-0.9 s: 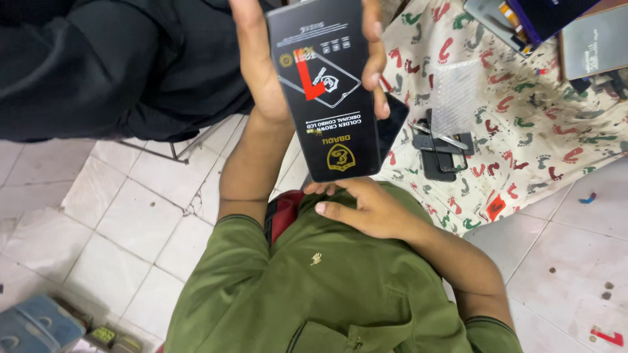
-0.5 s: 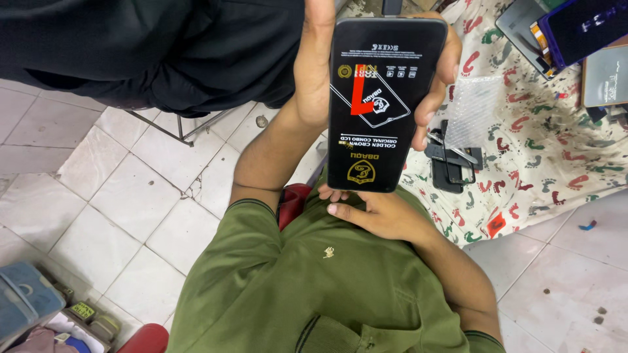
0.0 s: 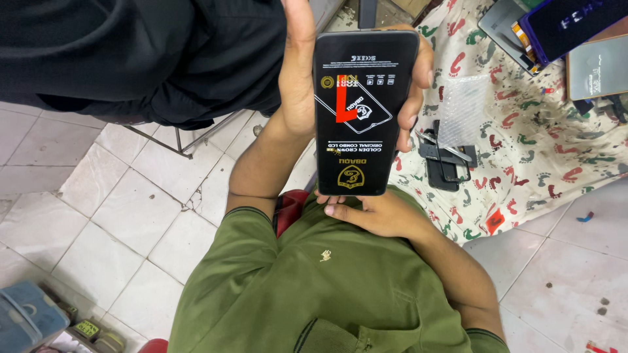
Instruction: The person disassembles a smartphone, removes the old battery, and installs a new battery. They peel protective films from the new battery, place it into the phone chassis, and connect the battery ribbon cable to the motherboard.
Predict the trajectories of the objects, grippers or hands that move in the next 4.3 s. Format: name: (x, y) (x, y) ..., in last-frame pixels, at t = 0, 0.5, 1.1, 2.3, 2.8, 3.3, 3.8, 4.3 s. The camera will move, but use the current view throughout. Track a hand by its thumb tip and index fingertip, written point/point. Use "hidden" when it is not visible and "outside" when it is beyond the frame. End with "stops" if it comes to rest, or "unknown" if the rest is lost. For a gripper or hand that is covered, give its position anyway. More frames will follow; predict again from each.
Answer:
left hand: (275, 1)/(415, 90) (270, 6)/(412, 83) (260, 17)/(409, 78) (267, 17)/(423, 69) (266, 19)/(421, 68) (263, 23)/(419, 68) stops
right hand: (329, 210)/(320, 197) (341, 202)/(332, 192) (382, 183)/(356, 157) (383, 179)/(359, 153) stops

